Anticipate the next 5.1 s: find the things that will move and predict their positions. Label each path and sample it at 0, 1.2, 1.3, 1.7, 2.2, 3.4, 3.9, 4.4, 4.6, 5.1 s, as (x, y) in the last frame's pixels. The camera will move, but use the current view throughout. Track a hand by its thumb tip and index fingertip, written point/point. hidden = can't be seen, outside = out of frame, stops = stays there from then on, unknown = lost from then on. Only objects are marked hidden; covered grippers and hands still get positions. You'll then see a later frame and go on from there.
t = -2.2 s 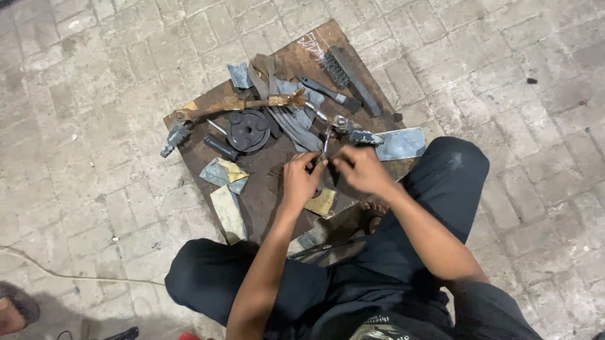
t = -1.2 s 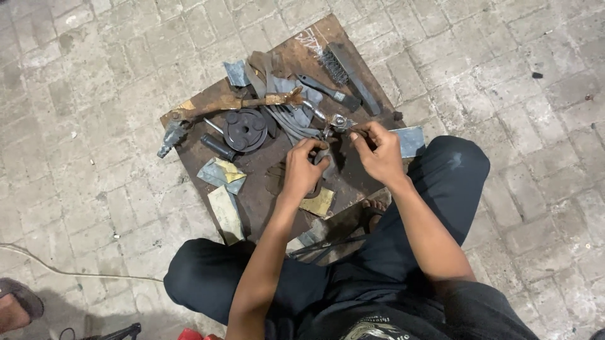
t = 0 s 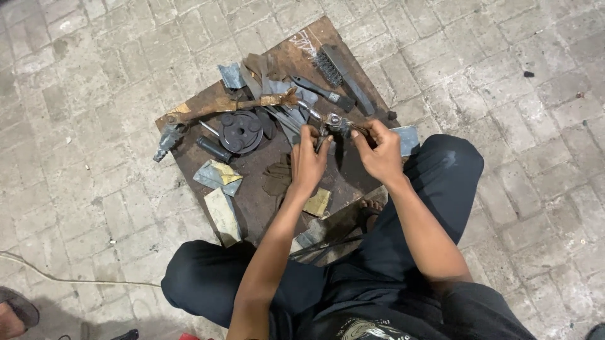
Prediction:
left hand: (327, 137)/(317, 136) (323, 146)/(316, 138) (321, 151)/(312, 141) (316, 159)/(307, 146) (320, 149)/(314, 142) (322, 150)/(314, 145) (321, 157)/(313, 150) (320, 166)/(312, 159) (316, 171)/(311, 164) (312, 171)/(310, 161)
right hand: (358, 129)/(354, 130) (354, 126)/(357, 132) (354, 126)/(357, 132) (353, 126)/(356, 133) (353, 127)/(353, 131) (354, 126)/(356, 130) (354, 126)/(355, 130) (342, 138)/(347, 145) (332, 144)/(334, 151) (328, 157)/(327, 162)

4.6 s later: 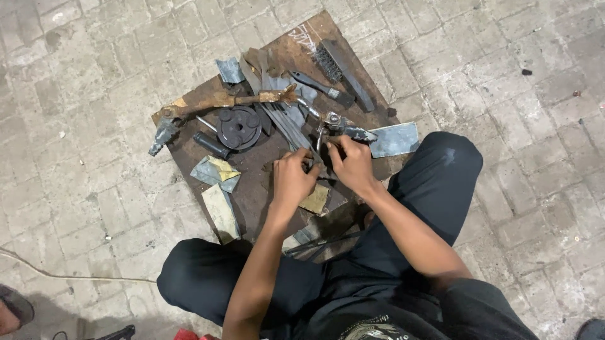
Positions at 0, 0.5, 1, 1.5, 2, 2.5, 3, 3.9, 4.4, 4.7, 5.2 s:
right hand: (331, 140)/(333, 147) (326, 154)/(326, 158) (327, 154)/(329, 162) (326, 152)/(329, 159) (326, 156)/(330, 163) (326, 157)/(329, 163) (326, 157)/(329, 164) (330, 153)/(327, 155) (330, 143)/(326, 140) (334, 126)/(333, 120) (330, 136)/(329, 132)

